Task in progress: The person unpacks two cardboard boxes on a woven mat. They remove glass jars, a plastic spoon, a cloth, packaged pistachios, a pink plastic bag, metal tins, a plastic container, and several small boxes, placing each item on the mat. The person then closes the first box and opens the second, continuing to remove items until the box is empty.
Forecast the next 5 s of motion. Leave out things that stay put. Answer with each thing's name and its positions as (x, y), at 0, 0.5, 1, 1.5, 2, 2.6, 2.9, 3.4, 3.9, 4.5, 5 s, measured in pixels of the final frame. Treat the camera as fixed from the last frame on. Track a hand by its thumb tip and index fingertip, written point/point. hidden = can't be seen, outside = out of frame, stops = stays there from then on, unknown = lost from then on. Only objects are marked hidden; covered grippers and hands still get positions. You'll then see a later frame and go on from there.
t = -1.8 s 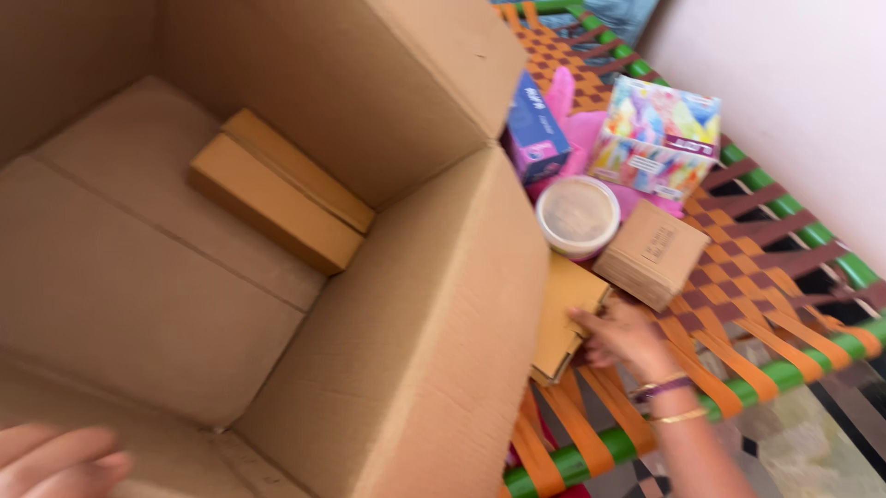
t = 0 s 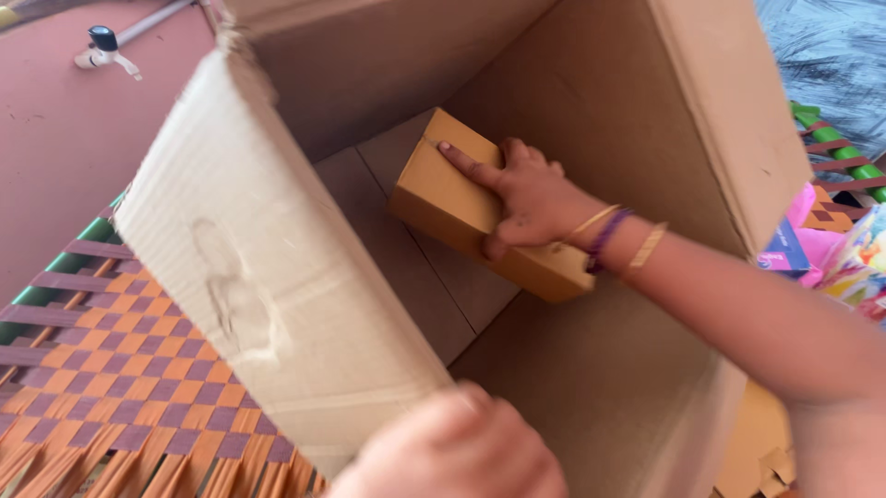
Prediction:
large open cardboard box: (450, 242) (445, 276) (349, 231) (340, 233) (263, 203) (276, 207) (310, 237) stops
small tan box with center seam: (485, 205) (677, 283) outside (751, 486) outside (539, 477) (551, 484) (563, 494) outside outside outside
black cloth: hidden hidden (687, 410) (687, 410) (687, 410) (687, 410) (687, 410) (582, 366) (538, 392) (513, 396) (513, 396)
translucent pink plastic lid: hidden hidden (776, 303) (776, 303) (776, 303) (776, 303) (776, 303) (687, 296) (635, 299) stops
strip of brown packing tape: hidden hidden hidden hidden outside (481, 455) (547, 470) (572, 484) (627, 497) (701, 497) outside
left hand: (498, 461)/(490, 467) outside/(471, 450) (431, 354)/(331, 337) (350, 309)/(268, 300) (219, 224)/(163, 195) (326, 316)/(291, 293) (473, 388)/(444, 371) (499, 465)/(443, 422) (546, 467)/(505, 433) (600, 423)/(576, 413) (594, 426)/(579, 428)

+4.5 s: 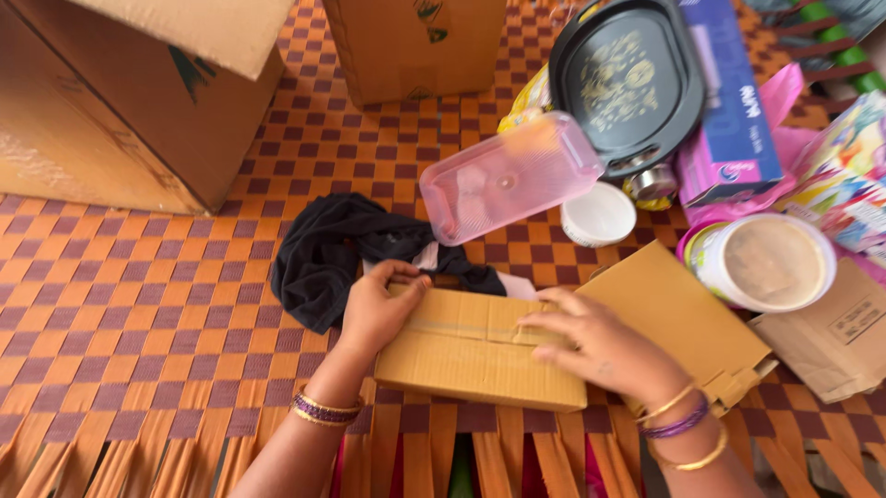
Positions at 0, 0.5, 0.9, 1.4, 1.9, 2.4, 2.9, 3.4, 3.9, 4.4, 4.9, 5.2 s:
small tan box with center seam: (482, 347) (500, 356) (506, 352) (507, 354) (509, 362) (516, 362) (510, 365) (502, 362) (498, 358) (489, 354) stops
strip of brown packing tape: (478, 333) (500, 344) (505, 339) (524, 342) (475, 343) (475, 343) (477, 344) (527, 345) (439, 325) (407, 318) (354, 289) (337, 281)
left hand: (428, 281)/(416, 277) (425, 286)/(418, 289) (416, 273)/(415, 273) (468, 322)/(464, 306) (591, 349)/(568, 342) (575, 338)/(573, 333) (575, 346)/(585, 334) (525, 331)/(537, 330) (394, 313)/(419, 311) (336, 302)/(359, 295) (269, 261)/(279, 254) (246, 243)/(255, 244)
right hand: (539, 355)/(526, 319) (586, 374)/(563, 314) (590, 368)/(568, 312) (603, 354)/(582, 311) (605, 354)/(586, 314) (600, 361)/(585, 313) (603, 361)/(584, 315) (599, 357)/(580, 312) (594, 355)/(574, 310) (584, 352)/(570, 311) stops

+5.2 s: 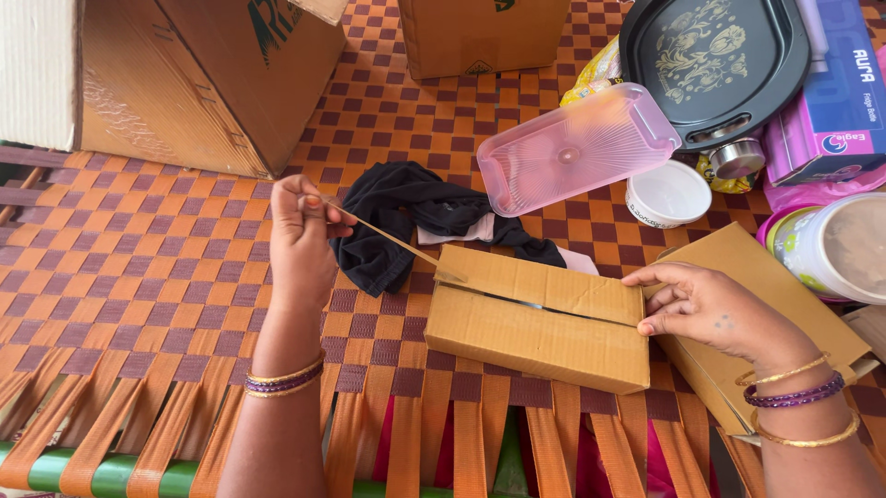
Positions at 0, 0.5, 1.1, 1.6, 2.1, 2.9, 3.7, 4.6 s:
small tan box with center seam: (539, 317) (543, 315) (557, 318) stops
strip of brown packing tape: (392, 238) (319, 210) (558, 332) (502, 303) (534, 285) (546, 308) (567, 286) (574, 317)
left hand: (311, 193)/(319, 194) (277, 181)/(278, 181) (557, 338)/(561, 336) (445, 252)/(453, 252) (460, 243)/(468, 242) (471, 261)/(481, 261) (500, 278)/(502, 274) (547, 340)/(547, 316)
right hand: (640, 323)/(628, 285) (644, 325)/(632, 282) (545, 355)/(549, 328) (553, 359)/(544, 346) (591, 324)/(587, 296) (593, 329)/(582, 316) (635, 286)/(632, 274) (615, 320)/(598, 309)

